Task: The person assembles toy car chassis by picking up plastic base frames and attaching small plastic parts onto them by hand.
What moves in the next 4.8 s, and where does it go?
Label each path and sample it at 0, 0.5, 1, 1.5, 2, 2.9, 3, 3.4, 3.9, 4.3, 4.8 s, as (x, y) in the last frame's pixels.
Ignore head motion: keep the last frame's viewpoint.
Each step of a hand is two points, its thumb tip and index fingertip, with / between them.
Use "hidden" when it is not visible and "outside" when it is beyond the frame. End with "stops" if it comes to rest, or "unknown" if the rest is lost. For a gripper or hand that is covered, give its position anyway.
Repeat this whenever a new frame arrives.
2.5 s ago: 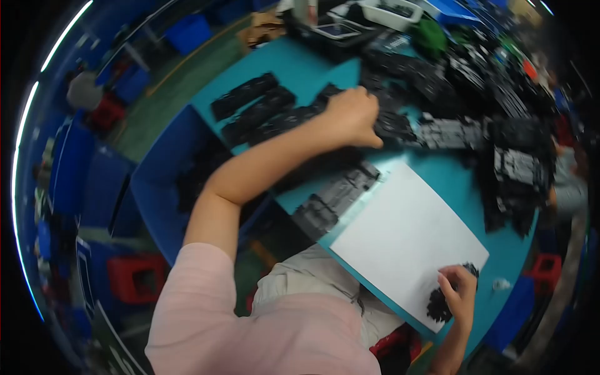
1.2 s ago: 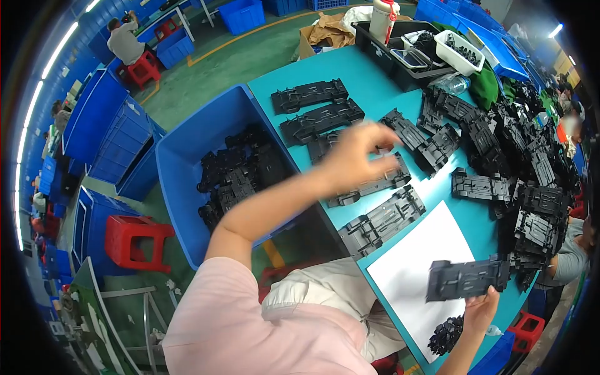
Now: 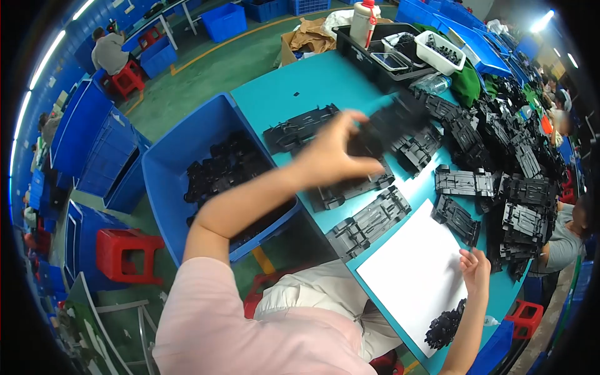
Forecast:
black toy car chassis: (389, 127) (439, 256) (448, 279) (450, 291) (449, 293) (422, 284) (423, 288) (420, 297) (415, 295) (383, 306) (385, 304)
small black plastic tab: (296, 94) (296, 94) (296, 94) hidden hidden hidden hidden hidden (422, 297) (442, 302) (441, 297)
left hand: (378, 171)/(364, 121) (440, 277)/(435, 238) (298, 80)/(289, 76) (298, 94)/(289, 86) (298, 93)/(291, 88) (436, 282)/(436, 281) (437, 282)/(436, 281) (436, 290)/(434, 290) (430, 293)/(431, 290) (400, 297)/(406, 261) (400, 294)/(403, 267)
right hand: (477, 248)/(471, 249) (432, 285)/(432, 264) (450, 295)/(448, 283) (448, 307)/(449, 295) (449, 306)/(449, 296) (417, 302)/(417, 289) (418, 307)/(416, 296) (441, 300)/(444, 295) (442, 300)/(444, 288) (456, 302)/(455, 301) (450, 298)/(451, 295)

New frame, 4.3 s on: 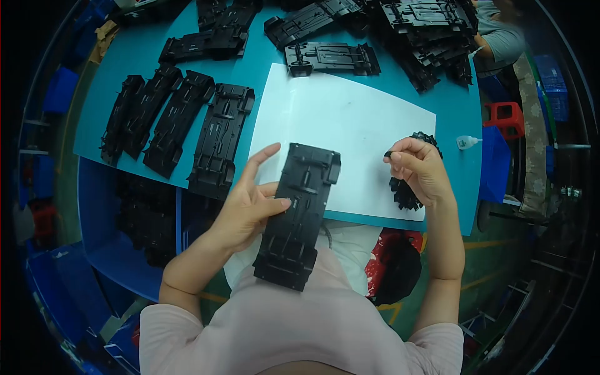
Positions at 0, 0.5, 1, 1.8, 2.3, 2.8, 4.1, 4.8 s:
black toy car chassis: (297, 216) (303, 207) (305, 202) (304, 201) (307, 199) (328, 193) (329, 201) (385, 241)
small black plastic tab: (388, 154) (384, 150) (383, 147) (380, 148) (384, 144) (374, 155) hidden hidden
left hand: (291, 201)/(277, 149) (297, 193)/(289, 156) (301, 190)/(293, 155) (300, 189)/(294, 153) (302, 189)/(300, 161) (329, 187)/(337, 175) (337, 196)/(342, 191) (387, 231)/(391, 218)
right hand: (392, 152)/(391, 151) (386, 149)/(384, 144) (382, 143)/(381, 139) (381, 145)/(380, 141) (385, 143)/(384, 140) (365, 152)/(363, 144) (343, 167)/(341, 160) (407, 210)/(409, 205)

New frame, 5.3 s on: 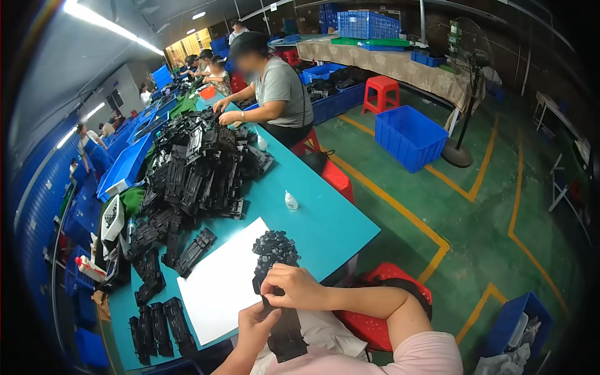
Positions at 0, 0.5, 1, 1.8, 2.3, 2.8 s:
black toy car chassis: (282, 319) (289, 324) (266, 325) (214, 321) (213, 326) (212, 332)
left hand: (278, 311)/(281, 306) (286, 316)/(288, 310) (265, 318)/(266, 313) (210, 316)/(212, 310) unknown
right hand: (269, 294)/(270, 291) (276, 299)/(277, 296) (252, 302)/(253, 299) (186, 306)/(182, 300) unknown

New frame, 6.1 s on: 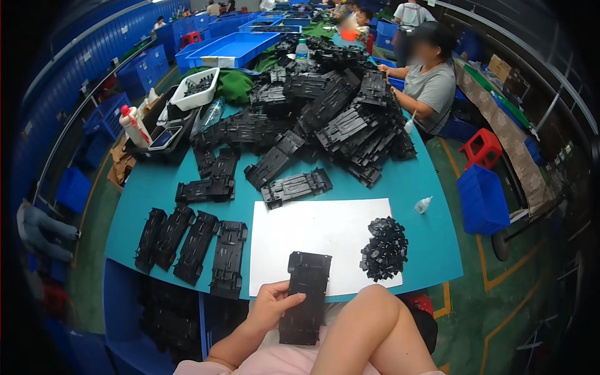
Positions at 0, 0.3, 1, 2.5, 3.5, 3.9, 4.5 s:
black toy car chassis: hidden (297, 294) (295, 273) (282, 283) (264, 240) (346, 196) (412, 211)

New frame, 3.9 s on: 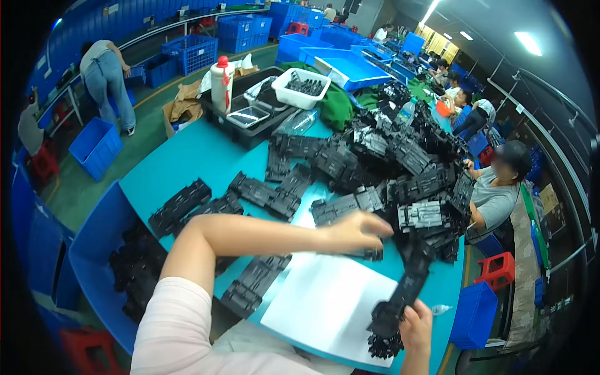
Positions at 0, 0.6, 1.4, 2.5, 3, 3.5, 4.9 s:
black toy car chassis: (405, 286) (440, 318) (419, 315) (416, 337) (393, 349) (368, 355) (357, 342)
thin black plastic rod part: hidden hidden hidden hidden hidden (391, 363) (379, 340)
left hand: (375, 238)/(384, 228) (271, 81)/(270, 80) (259, 82)/(258, 83) (399, 320)/(401, 314) (384, 330)/(385, 329) (377, 358)/(390, 346) (362, 329)/(373, 338)
right hand: (405, 310)/(401, 296) (431, 334)/(429, 333) (419, 333)/(420, 328) (408, 355)/(406, 352) (392, 370)/(386, 367) (361, 369)/(352, 368) (389, 338)/(383, 338)

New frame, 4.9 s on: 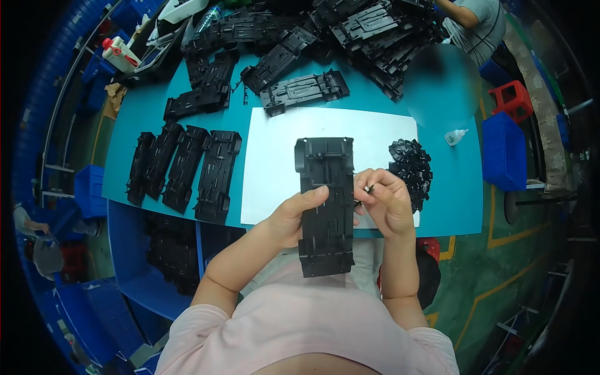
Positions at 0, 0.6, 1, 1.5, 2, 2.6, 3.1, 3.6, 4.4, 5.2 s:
black toy car chassis: (326, 206) (319, 211) (325, 215) (319, 220) (320, 225) (323, 236) (321, 226) (317, 222) (324, 233) (341, 229)
thin black plastic rod part: (365, 194) (381, 196) (372, 203) (372, 201) (363, 206) (360, 201) (362, 206) (362, 213) (370, 225) (343, 236)
left hand: (317, 184)/(356, 194) (316, 175)/(357, 184) (305, 173)/(355, 183) (302, 167)/(349, 180) (290, 168)/(346, 188) (300, 177)/(347, 194) (288, 172)/(346, 184) (270, 185)/(343, 184) (287, 203)/(356, 207) (320, 216)/(348, 189)
right hand: (378, 187)/(370, 190) (390, 180)/(386, 172) (384, 198)/(385, 189) (379, 196)/(381, 186) (364, 209)/(367, 202) (363, 203)/(366, 196) (365, 206)/(367, 199) (367, 212)/(370, 204) (366, 235)/(378, 229) (346, 237)/(349, 230)

